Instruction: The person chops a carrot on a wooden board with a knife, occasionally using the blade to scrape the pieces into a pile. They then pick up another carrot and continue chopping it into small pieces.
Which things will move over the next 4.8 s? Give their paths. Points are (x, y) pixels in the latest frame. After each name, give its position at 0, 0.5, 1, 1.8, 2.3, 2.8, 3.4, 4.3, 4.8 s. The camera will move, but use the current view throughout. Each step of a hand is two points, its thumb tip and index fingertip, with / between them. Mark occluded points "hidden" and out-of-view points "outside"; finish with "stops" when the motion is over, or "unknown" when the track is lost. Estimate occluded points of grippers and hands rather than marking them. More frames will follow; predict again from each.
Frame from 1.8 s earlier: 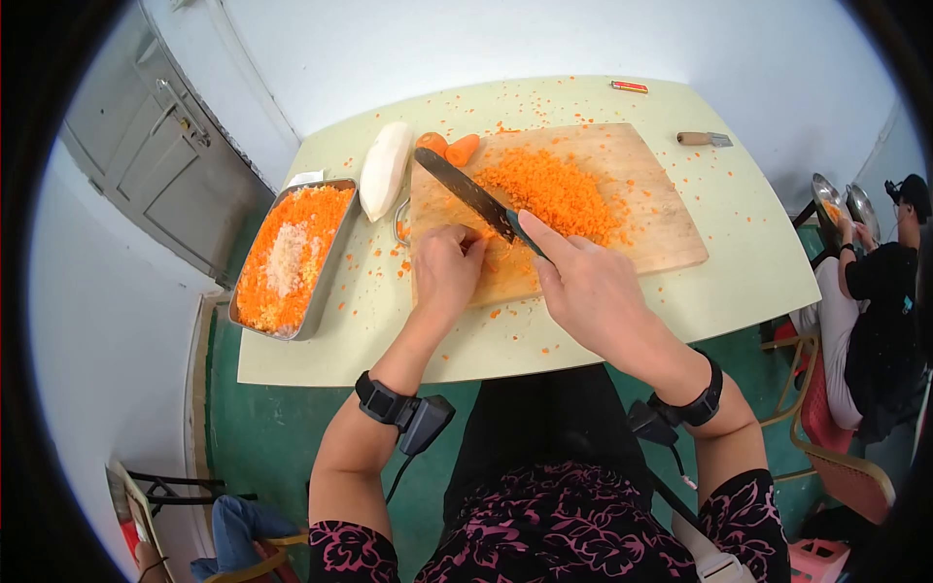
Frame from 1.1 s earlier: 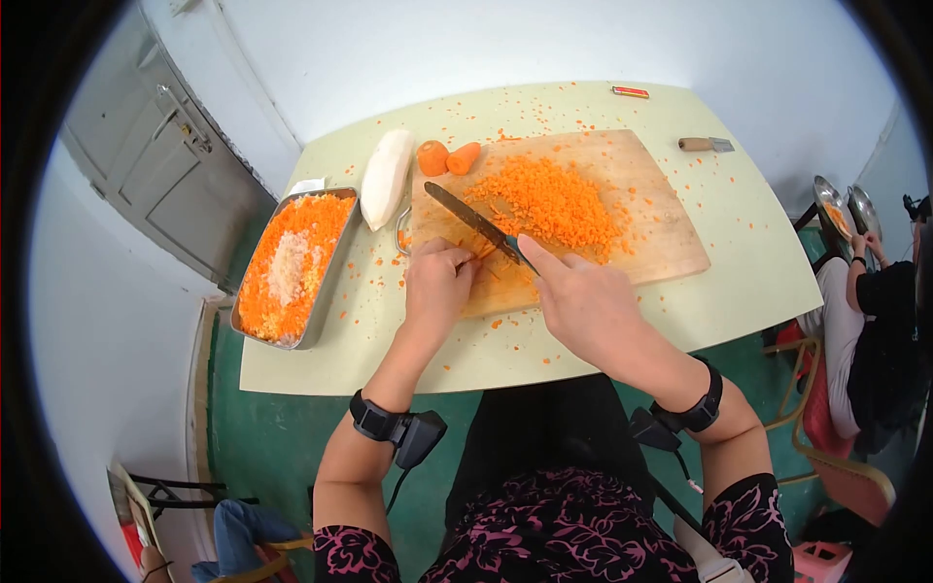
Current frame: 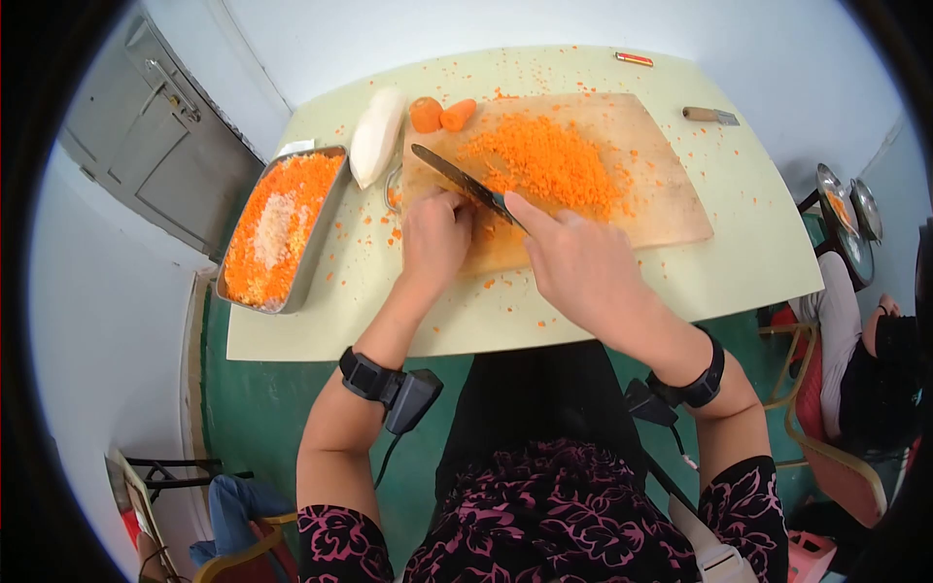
black kitchen knife with teal handle: (474, 188) (477, 175) (473, 178) (473, 171) (476, 181) (472, 183) (478, 180) (488, 180) (495, 178)
right hand: (543, 242)/(521, 196) (543, 233)/(527, 190) (541, 229)/(527, 187) (545, 232)/(530, 190) (532, 228)/(524, 188) (530, 233)/(522, 192) (539, 230)/(528, 188) (552, 238)/(548, 190) (559, 231)/(556, 187)

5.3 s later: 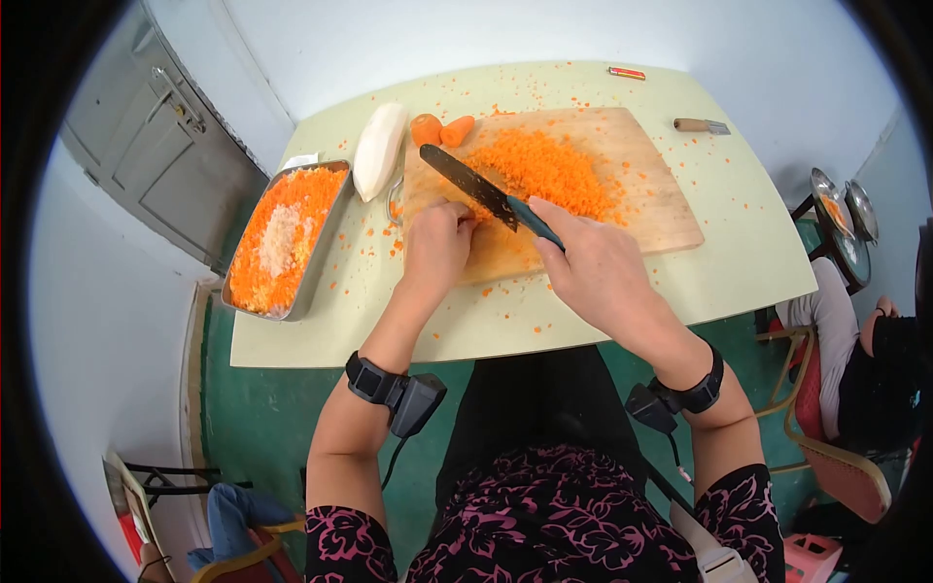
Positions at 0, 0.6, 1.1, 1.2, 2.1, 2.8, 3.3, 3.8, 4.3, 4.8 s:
black kitchen knife with teal handle: (485, 192) (477, 197) (472, 198) (472, 193) (466, 192) (461, 197) (485, 188) (508, 165) (511, 178) (516, 177)
bunch of thin carrot strips: (478, 217) (478, 220) (472, 223) (471, 222) (466, 227) (470, 220) (495, 209) (505, 200) stops
left hand: (469, 222)/(464, 215) (469, 221)/(467, 215) (459, 226)/(462, 220) (457, 226)/(462, 220) (454, 235)/(452, 230) (421, 215)/(422, 206) (414, 209)/(407, 197) (422, 211)/(417, 200) stops
right hand: (542, 242)/(539, 201) (531, 240)/(520, 202) (526, 244)/(518, 206) (525, 239)/(517, 199) (526, 244)/(511, 204) (520, 253)/(508, 211) (540, 233)/(526, 196) (563, 223)/(553, 184) (566, 227)/(553, 192) (569, 222)/(557, 185)

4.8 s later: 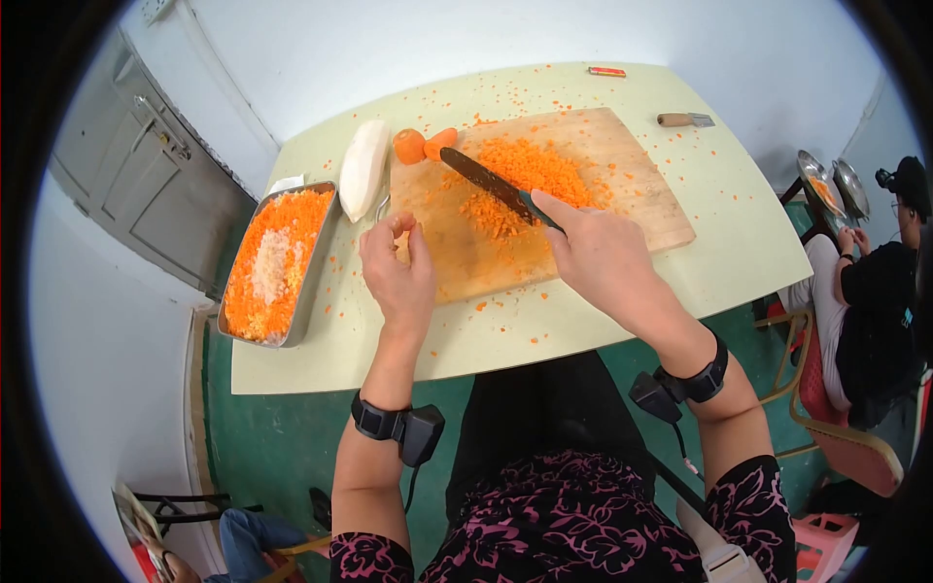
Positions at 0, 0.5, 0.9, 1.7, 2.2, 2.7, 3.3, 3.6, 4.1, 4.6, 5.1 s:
black kitchen knife with teal handle: (501, 189) (479, 202) (487, 211) (474, 207) (560, 170) (578, 163) (606, 115) (607, 125) (606, 131) (607, 131) (594, 126)
left hand: (414, 230)/(409, 221) (386, 227)/(379, 212) (349, 236)/(311, 221) (385, 230)/(357, 207) (393, 231)/(364, 207) (398, 229)/(376, 206) (444, 145)/(437, 151) (467, 141)/(459, 141) (451, 155)/(448, 152) (456, 161)/(454, 158) (468, 161)/(461, 158)
right hand: (557, 231)/(543, 195) (551, 260)/(532, 221) (550, 258)/(533, 222) (534, 244)/(515, 212) (617, 215)/(606, 177) (636, 195)/(623, 167) (628, 136)/(622, 139) (624, 148)/(621, 149) stops

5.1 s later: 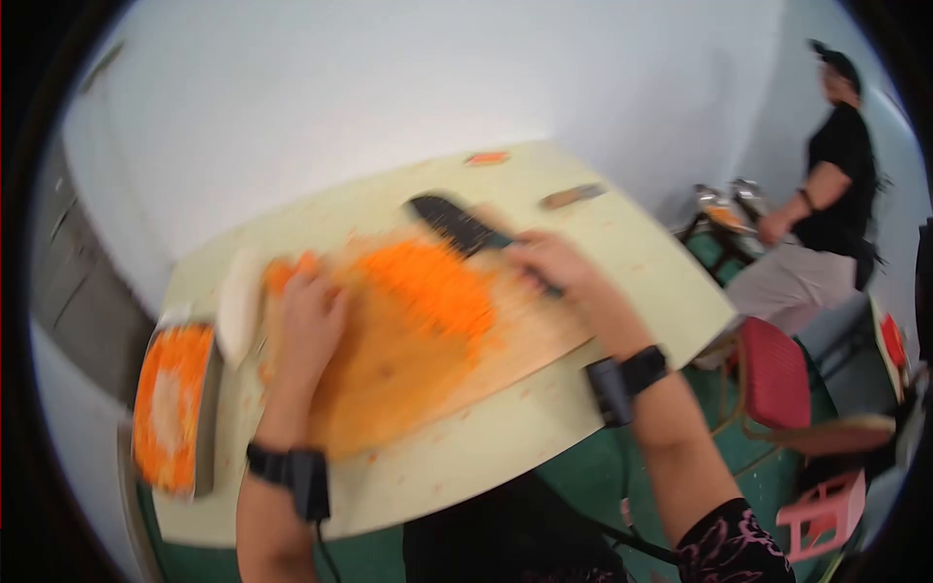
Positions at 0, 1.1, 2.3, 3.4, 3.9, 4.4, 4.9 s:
black kitchen knife with teal handle: (471, 232) (480, 235) (433, 225) (396, 346) (396, 355) (398, 363) (397, 349)
tapered carrot chunk: (308, 267) (332, 265) (356, 356) (368, 365) stops
left hand: (339, 294)/(332, 291) (343, 262)/(330, 247) (352, 347)/(336, 327) (353, 355)/(352, 341) stops
right hand: (506, 250)/(508, 254) (505, 248)/(505, 253) (482, 260)/(485, 238) (464, 379)/(437, 338) (453, 386)/(416, 336) (457, 394)/(436, 371) (449, 383)/(418, 335)

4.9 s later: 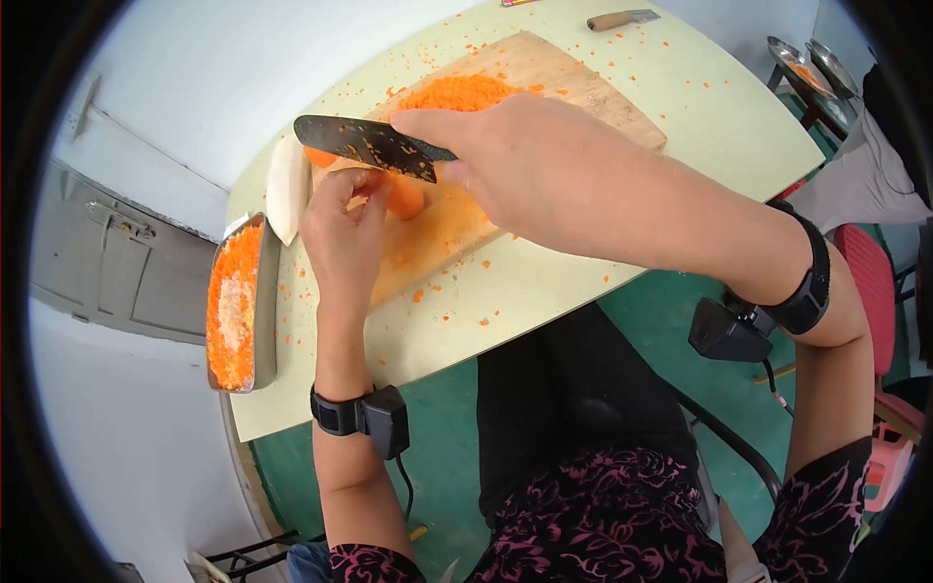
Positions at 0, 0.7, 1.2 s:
black kitchen knife with teal handle: (391, 147) (376, 159) (387, 166)
right hand: (458, 176)/(418, 130) (451, 185)/(411, 151) (476, 187)/(425, 155)

